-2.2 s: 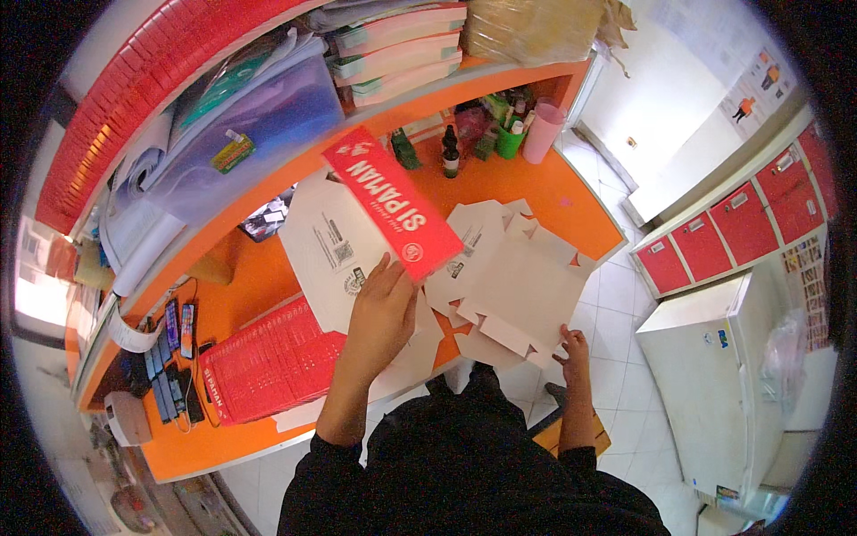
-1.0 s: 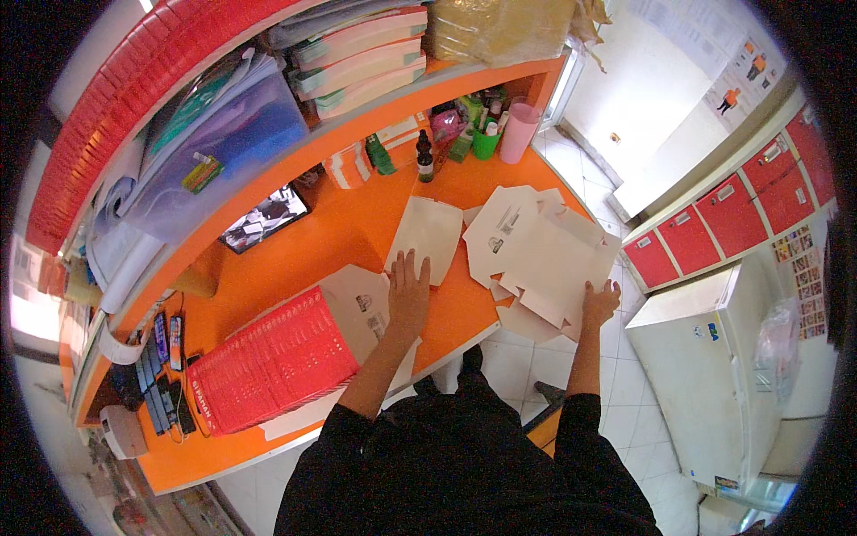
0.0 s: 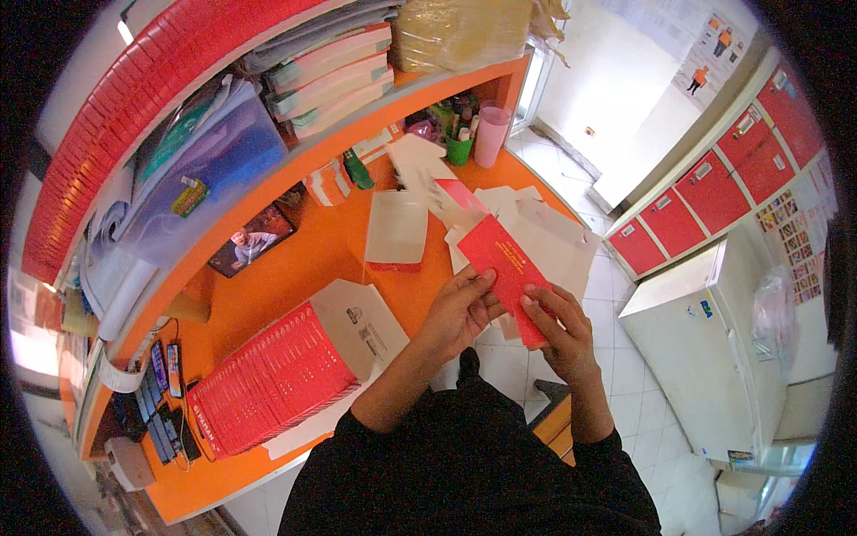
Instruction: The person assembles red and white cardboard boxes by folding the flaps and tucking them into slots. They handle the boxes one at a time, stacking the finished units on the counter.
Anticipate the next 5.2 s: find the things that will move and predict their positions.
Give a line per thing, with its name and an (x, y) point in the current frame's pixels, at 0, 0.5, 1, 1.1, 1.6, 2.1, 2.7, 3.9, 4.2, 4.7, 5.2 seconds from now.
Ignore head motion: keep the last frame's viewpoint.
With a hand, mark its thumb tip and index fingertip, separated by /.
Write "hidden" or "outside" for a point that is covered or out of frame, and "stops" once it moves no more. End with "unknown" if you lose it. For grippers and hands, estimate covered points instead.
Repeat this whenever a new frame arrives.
red and white cardboard box: (475, 228) (418, 301) (362, 360) (387, 404) (399, 406) (417, 386) (398, 400) (415, 416) (381, 364) (360, 354) (429, 246)
left hand: (486, 271)/(502, 267) (489, 306)/(506, 296) (466, 362)/(475, 341) (443, 377)/(451, 359) (417, 361)/(422, 361) (431, 357)/(412, 318) (449, 384)/(447, 372) (448, 368)/(454, 363) (402, 322)/(414, 309) (399, 323)/(416, 318) (498, 310)/(512, 283)
right hand: (521, 331)/(520, 301) (504, 370)/(515, 311) (524, 344)/(516, 297) (504, 324)/(499, 288) (449, 335)/(452, 320) (510, 318)/(506, 311) (469, 336)/(462, 315) (447, 363)/(440, 342) (451, 377)/(426, 357) (442, 360)/(440, 340) (539, 299)/(564, 282)

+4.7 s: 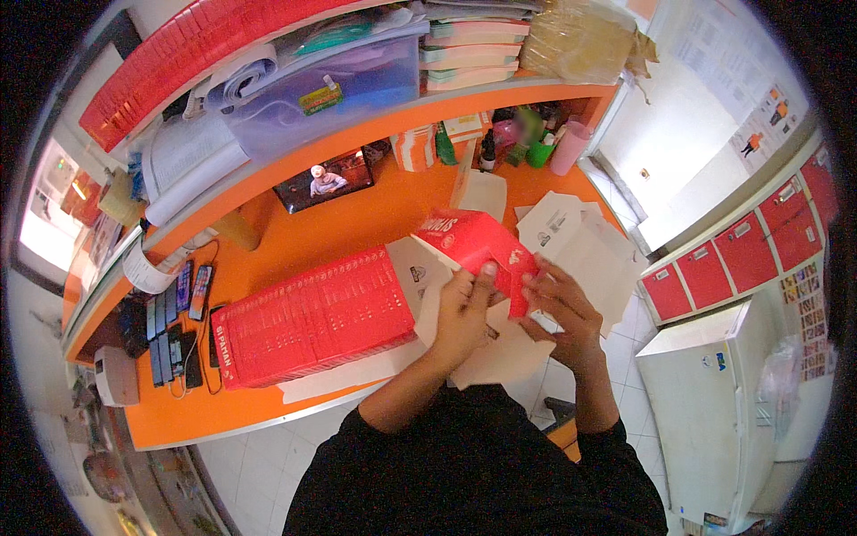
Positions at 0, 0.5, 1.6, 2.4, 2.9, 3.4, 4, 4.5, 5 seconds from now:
red and white cardboard box: (482, 268) (540, 205) (512, 186) stops
red and white cardboard box: (583, 252) hidden (589, 240) (560, 232) (522, 245) (503, 353) (543, 323) (509, 332) (519, 329)
left hand: (494, 269)/(505, 271) (572, 285)/(588, 263) (572, 243)/(576, 247) (566, 286)/(581, 287) (545, 330)/(547, 328) (495, 373)/(495, 374) (501, 347)/(498, 302) (507, 351)/(504, 289) (513, 334)/(509, 331)
right hand: (520, 316)/(528, 292) (599, 290)/(624, 279) (623, 295)/(629, 294) (553, 344)/(584, 285) (592, 323)/(596, 287) (519, 343)/(518, 341) (597, 320)/(589, 314) (592, 294)/(596, 280) (556, 300)/(555, 298)

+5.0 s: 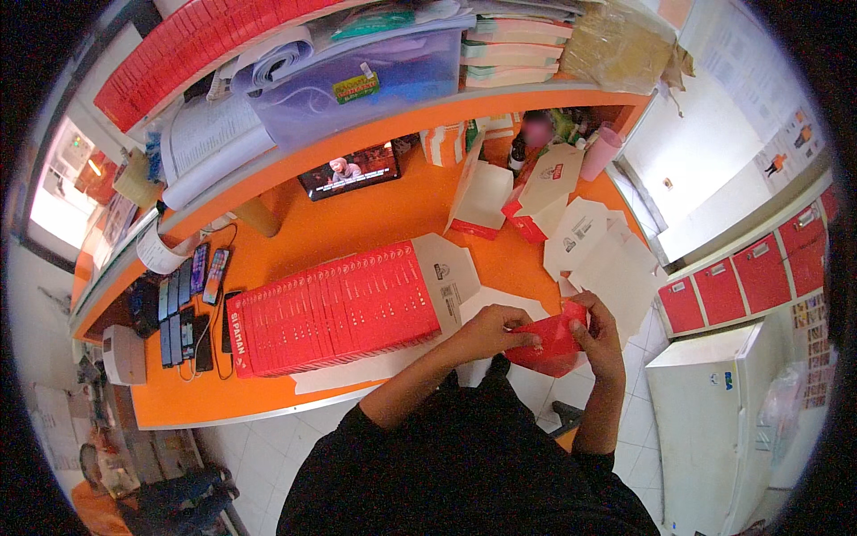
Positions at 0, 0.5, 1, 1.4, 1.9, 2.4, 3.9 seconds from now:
red and white cardboard box: (541, 194) (541, 194) (541, 194) (541, 194) (541, 194) (541, 194) (517, 173)
red and white cardboard box: (542, 338) (541, 348) (544, 324) (531, 293) (536, 276) (553, 275) hidden
left hand: (534, 340)/(529, 337) (534, 338)/(535, 337) (532, 303)/(542, 306) (508, 262)/(519, 255) (531, 275)/(535, 262) (591, 315)/(590, 316) (442, 187)/(440, 173)
right hand: (580, 310)/(578, 308) (567, 321)/(576, 307) (544, 352)/(554, 319) (535, 368)/(545, 335) (547, 332)/(566, 307) (588, 326)/(604, 313) (511, 239)/(515, 222)

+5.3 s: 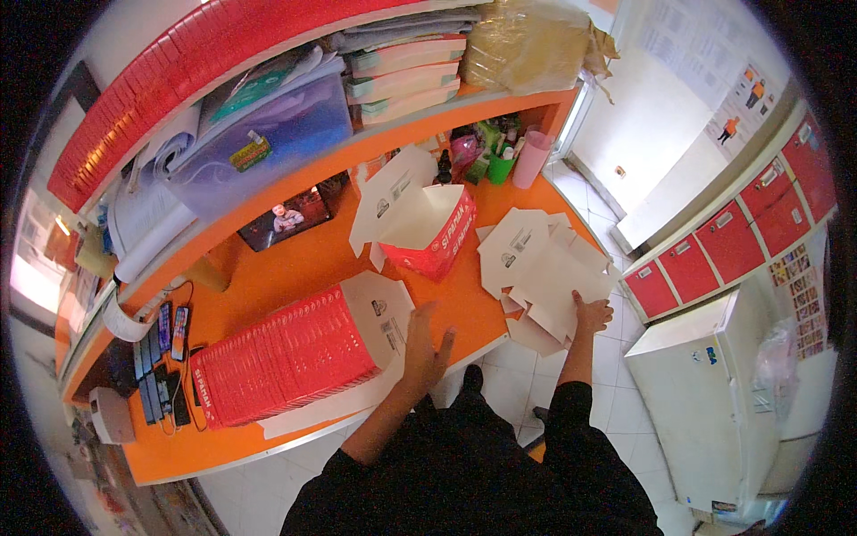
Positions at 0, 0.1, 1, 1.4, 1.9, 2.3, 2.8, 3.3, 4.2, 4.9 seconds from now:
red and white cardboard box: (546, 272) (547, 271) (523, 292) (534, 301) (526, 289) (528, 298) (520, 279) (503, 335) (526, 302) (467, 355)
left hand: (453, 329)/(435, 305) (460, 344)/(445, 319) (507, 295)/(520, 291) (527, 305)/(540, 306) (537, 333)/(550, 329) (536, 332)/(552, 335) (539, 352)/(542, 344) (477, 345)/(484, 334) (462, 322)/(434, 281) (466, 357)/(467, 355)
right hand: (577, 296)/(607, 301) (574, 297)/(606, 304) (564, 335)/(575, 311) (539, 377)/(557, 336) (544, 365)/(555, 336) (538, 371)/(557, 339) (558, 357)/(568, 332) (549, 319)/(554, 297) (582, 308)/(574, 295) (523, 310)/(510, 301)

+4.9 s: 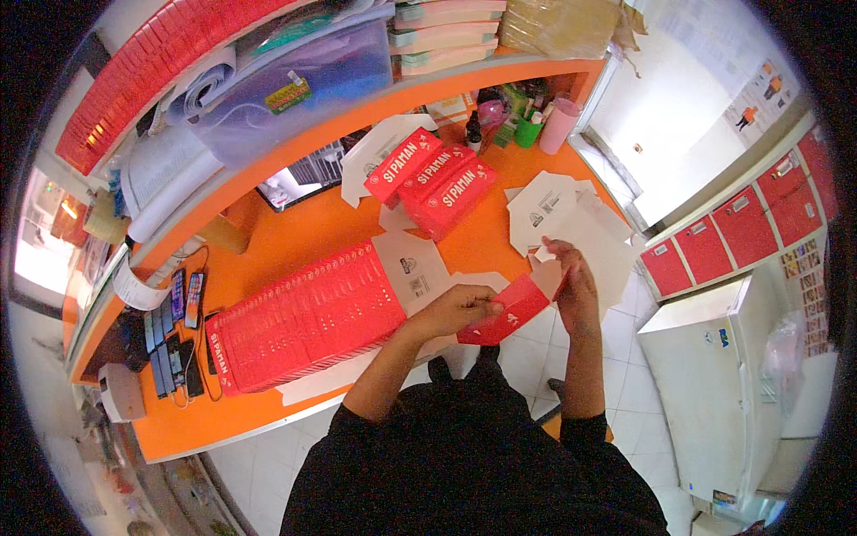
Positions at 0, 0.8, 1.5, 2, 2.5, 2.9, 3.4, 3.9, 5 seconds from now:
red and white cardboard box: (509, 306) (506, 278) (499, 273) (502, 231) (487, 221) (483, 247) stops
red and white cardboard box: (573, 230) (573, 230) (573, 230) (573, 230) (592, 243) (601, 210) (611, 209) (575, 200) (556, 226)
left hand: (499, 313)/(499, 312) (497, 263)/(508, 262) (501, 250)/(514, 253) (524, 300)/(537, 289) (463, 265)/(464, 252) (524, 292)/(516, 263) (570, 256)/(583, 256) (566, 267)/(580, 264) (560, 302)/(565, 293)
right hand: (560, 264)/(545, 256) (509, 316)/(515, 281) (519, 310)/(526, 290) (602, 265)/(633, 261) (615, 283)/(635, 282) (642, 264)/(649, 265) (584, 320)/(587, 300) (602, 340)/(598, 291) (603, 303)/(597, 264)

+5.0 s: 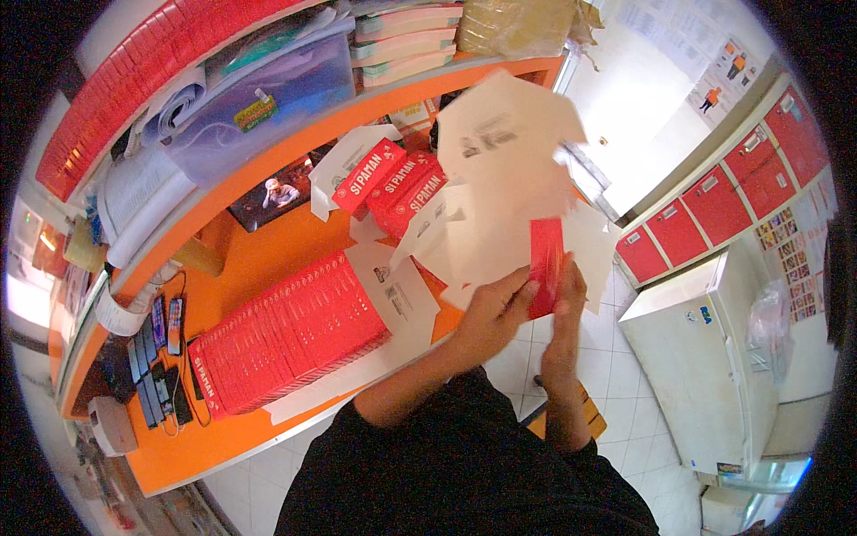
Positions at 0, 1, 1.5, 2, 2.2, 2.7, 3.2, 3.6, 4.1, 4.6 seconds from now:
red and white cardboard box: (512, 208) (486, 312) (527, 297) (496, 342) (512, 336) (505, 348) (511, 332) (540, 330) (527, 345) (528, 334)
left hand: (534, 293)/(539, 284) (499, 297)/(490, 271) (518, 325)/(524, 309) (525, 300)/(520, 298) (526, 305)/(526, 302) (529, 306)/(535, 303) (536, 305)/(538, 288) (532, 310)/(532, 292) (528, 319)/(528, 300) (538, 320)/(542, 307)
right hand: (577, 289)/(567, 253) (519, 289)/(516, 277) (633, 257)/(630, 245) (574, 265)/(563, 262) (542, 284)/(547, 275) (542, 292)/(543, 287) (546, 294)/(557, 287) (538, 293)/(553, 291) (531, 306)/(541, 304) (551, 286)/(557, 278)

